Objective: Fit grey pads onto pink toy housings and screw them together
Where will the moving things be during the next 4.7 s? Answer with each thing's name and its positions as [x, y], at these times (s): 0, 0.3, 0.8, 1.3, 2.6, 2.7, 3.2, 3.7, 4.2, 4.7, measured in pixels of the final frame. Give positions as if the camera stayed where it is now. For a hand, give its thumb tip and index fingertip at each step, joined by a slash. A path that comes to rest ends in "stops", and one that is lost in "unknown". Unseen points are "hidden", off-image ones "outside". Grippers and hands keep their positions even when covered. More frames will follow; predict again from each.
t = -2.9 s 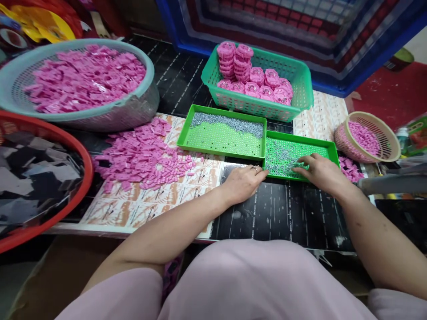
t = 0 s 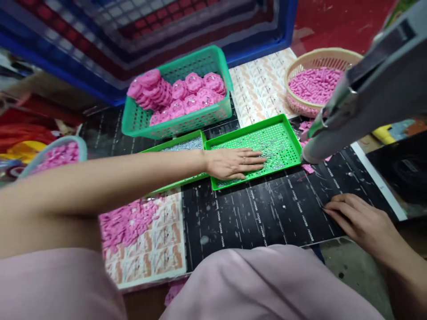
dark green perforated screw tray: [254, 152] [254, 152] [258, 151] hidden [264, 154] [264, 153] [263, 152] [262, 151] [260, 142] [262, 139]
grey electric screwdriver: [370, 102] [370, 102] [370, 102] [370, 102] [370, 102] [370, 102] [355, 119] [342, 134] [415, 146] [415, 150]
left hand: [249, 177]/[265, 172] [270, 171]/[287, 159] [226, 175]/[239, 176] [267, 171]/[267, 175] [285, 153]/[288, 157] [305, 159]/[309, 161] [250, 176]/[255, 178] [246, 184]/[243, 183] [233, 167]/[231, 169] [229, 162]/[228, 164]
right hand: [330, 212]/[326, 208] [329, 168]/[331, 165] [302, 143]/[300, 138] unknown

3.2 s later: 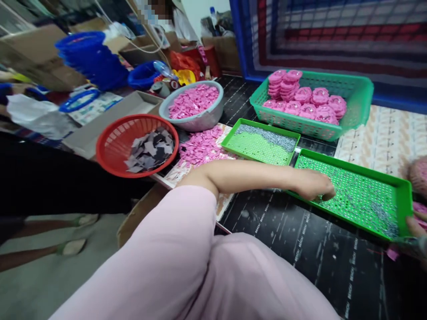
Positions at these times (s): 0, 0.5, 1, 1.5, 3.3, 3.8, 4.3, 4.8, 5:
dark green perforated screw tray: [342, 190] [345, 189] [358, 182] [363, 181] [344, 187] [340, 184] stops
left hand: [317, 198]/[321, 204] [310, 202]/[303, 197] [318, 181]/[313, 181] [320, 175]/[316, 175] [307, 197]/[301, 193] [309, 172]/[309, 175] [313, 206]/[315, 201] [327, 199]/[329, 205] [341, 210]/[344, 217]

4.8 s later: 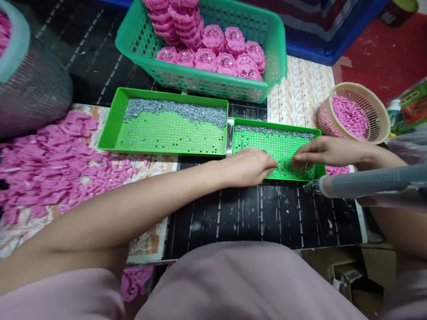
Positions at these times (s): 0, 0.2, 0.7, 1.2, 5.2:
stack of pink toy housings: [187, 20] [187, 20] [187, 20] [187, 20] [188, 32]
left hand: [273, 173]/[275, 176] [286, 177]/[288, 180] [267, 166]/[262, 168] [231, 169]/[230, 170] [82, 257]/[96, 242]
right hand: [296, 167]/[297, 173] [295, 169]/[306, 175] [293, 158]/[295, 162] [258, 175]/[249, 178] [181, 33]/[187, 14]

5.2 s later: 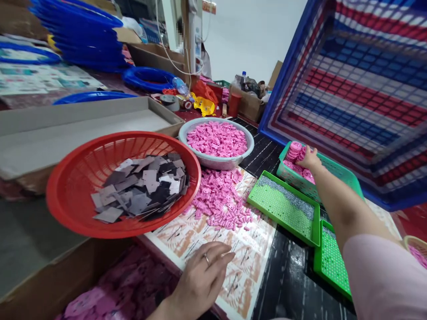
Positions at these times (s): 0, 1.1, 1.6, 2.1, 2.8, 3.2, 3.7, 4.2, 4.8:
stack of pink toy housings: [302, 157] [308, 154] [311, 153] [310, 185] [307, 295] [305, 294] outside outside outside
pink toy housing: hidden hidden hidden hidden hidden hidden outside outside [269, 274]
left hand: [219, 262]/[235, 256] [223, 262]/[235, 255] [223, 260]/[235, 254] [230, 262]/[241, 256] [290, 305]/[294, 258] [289, 302]/[299, 263] [286, 319]/[307, 289] [280, 297]/[300, 292] [269, 295]/[253, 248]
right hand: [297, 156]/[303, 151] [297, 164]/[307, 146] [304, 160]/[316, 144] unknown

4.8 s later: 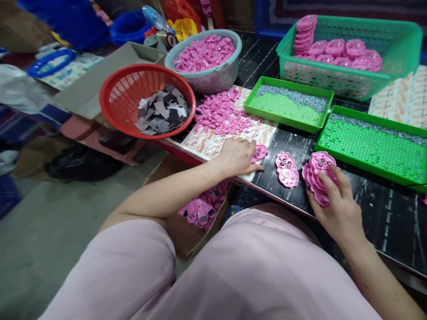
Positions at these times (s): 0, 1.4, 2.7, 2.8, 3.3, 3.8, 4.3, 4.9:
stack of pink toy housings: [320, 176] hidden [346, 183] [347, 187] [343, 187] [379, 201] [376, 200] [378, 206]
pink toy housing: [287, 169] [287, 169] [276, 168] [273, 172] [276, 161] stops
pink toy housing: hidden hidden [309, 179] [309, 179] [298, 179] [296, 166] stops
pink toy housing: hidden hidden hidden hidden hidden [338, 194] [331, 189] [335, 192]
left hand: [263, 168]/[249, 144] [252, 168]/[255, 158] [274, 187]/[285, 167] [282, 190]/[292, 167] [302, 195]/[309, 173] [324, 195]/[340, 184] [323, 195]/[332, 187] [327, 206]/[339, 184]

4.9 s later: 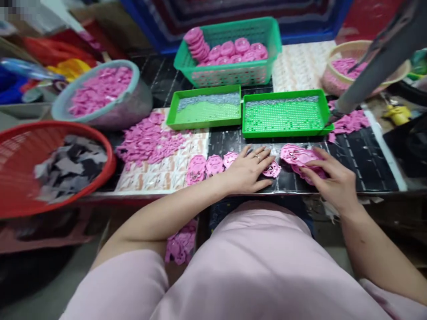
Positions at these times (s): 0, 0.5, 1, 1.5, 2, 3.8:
stack of pink toy housings: [302, 162] [323, 157] [337, 161] [341, 163] [304, 168] hidden
pink toy housing: [270, 167] [261, 169] [254, 159] stops
pink toy housing: hidden [306, 169] [306, 171] [295, 162] [280, 169] [277, 175]
left hand: [272, 181]/[274, 158] [271, 179]/[275, 162] [299, 174]/[303, 156] [302, 182]/[306, 151] [294, 188]/[295, 155] [233, 185]/[233, 162]
right hand: [303, 169]/[304, 163] [326, 170]/[331, 162] [339, 177]/[347, 167] [337, 177]/[352, 153] [312, 174]/[302, 149] unknown

